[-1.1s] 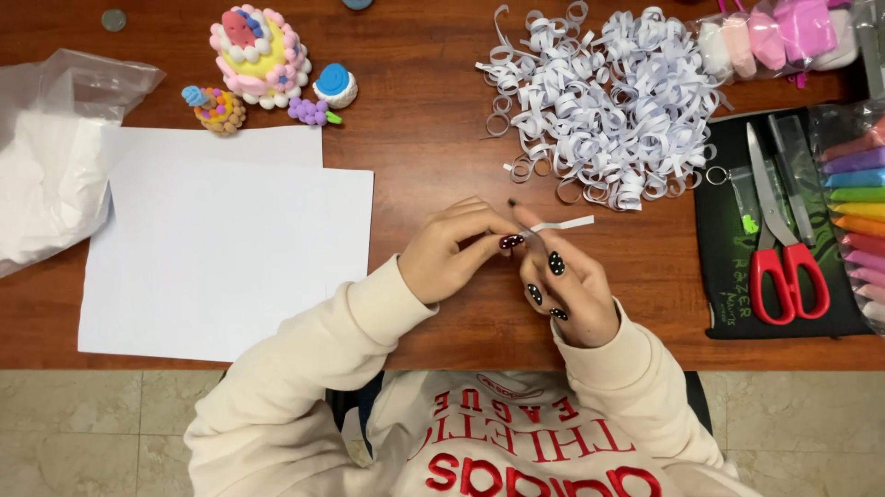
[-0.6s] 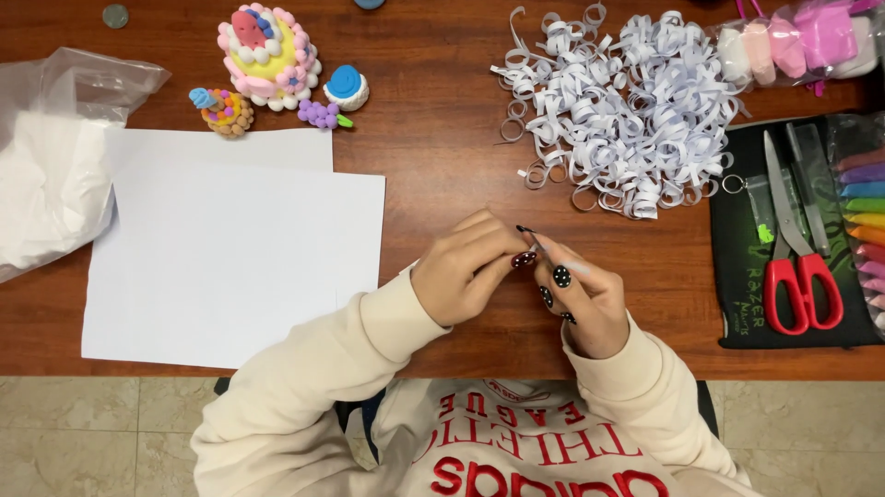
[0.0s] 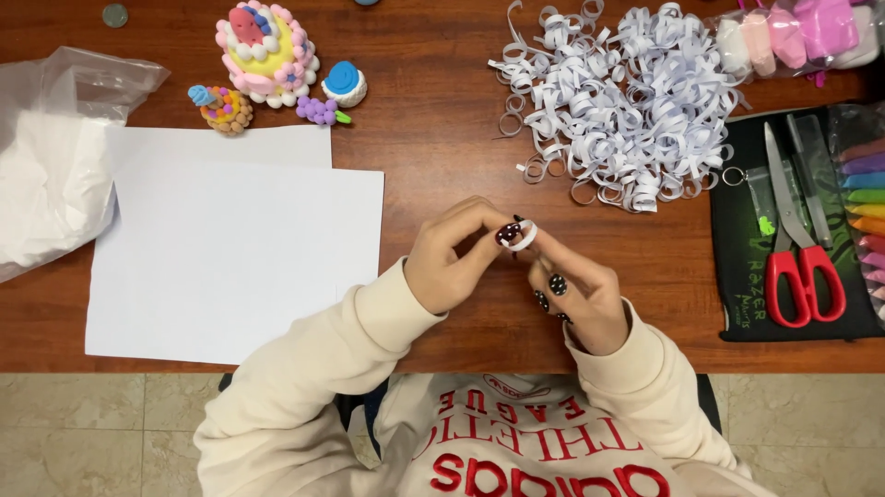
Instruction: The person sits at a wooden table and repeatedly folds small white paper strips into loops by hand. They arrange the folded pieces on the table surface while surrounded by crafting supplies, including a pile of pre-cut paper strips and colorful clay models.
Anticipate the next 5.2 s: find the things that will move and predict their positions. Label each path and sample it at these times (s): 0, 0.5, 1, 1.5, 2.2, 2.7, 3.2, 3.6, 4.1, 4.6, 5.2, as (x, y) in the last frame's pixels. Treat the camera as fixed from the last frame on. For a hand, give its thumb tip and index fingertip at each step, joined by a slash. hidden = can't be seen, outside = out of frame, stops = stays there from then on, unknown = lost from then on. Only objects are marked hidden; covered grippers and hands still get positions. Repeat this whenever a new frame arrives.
white paper strip: (527, 236) (527, 253) (532, 273) (524, 250) (544, 238) (536, 257) (532, 254) (531, 254) (527, 239) (543, 233) (530, 251)
small thin ruler-like curling tool: (545, 265) (547, 265) (618, 231) (542, 269) (566, 253) (606, 235) (585, 240) (582, 238) (541, 261) (552, 255) (590, 232)
left hand: (510, 229)/(521, 240) (516, 244)/(525, 262) (517, 263)/(525, 276) (520, 247)/(522, 268) (517, 255)/(520, 275) (517, 257)/(522, 278) (517, 254)/(521, 272) stops
right hand: (551, 274)/(531, 226) (558, 271)/(529, 232) (636, 237)/(617, 185) (553, 281)/(529, 231) (580, 264)/(554, 218) (623, 244)/(597, 191) (599, 247)/(565, 202) (596, 247)/(560, 202) (554, 271)/(525, 226) (566, 261)/(535, 220) (606, 241)/(576, 195)

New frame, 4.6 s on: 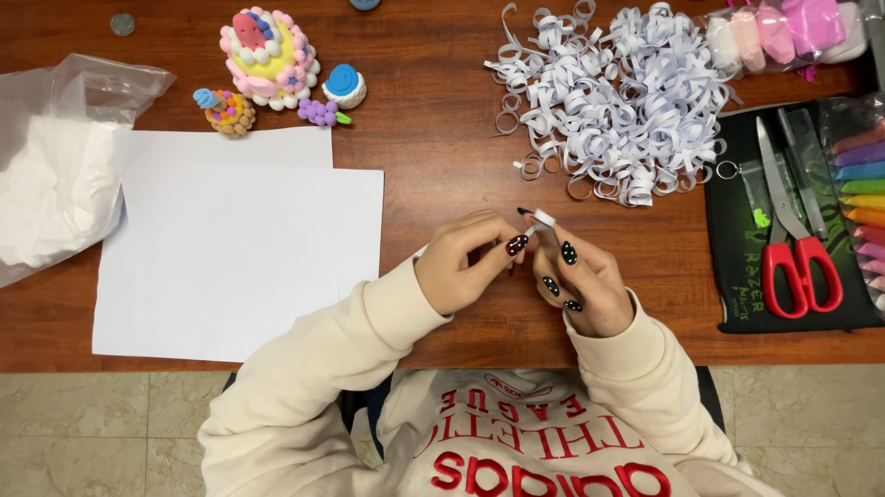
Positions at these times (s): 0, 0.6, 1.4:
white paper strip: (539, 222) (527, 238) (557, 261)
small thin ruler-like curling tool: (549, 244) (586, 221) (640, 219)
left hand: (518, 241)/(522, 260) (515, 239)/(520, 255) (541, 263)/(546, 282)
right hand: (563, 250)/(532, 210) (601, 229)/(571, 186) (655, 225)/(644, 178)

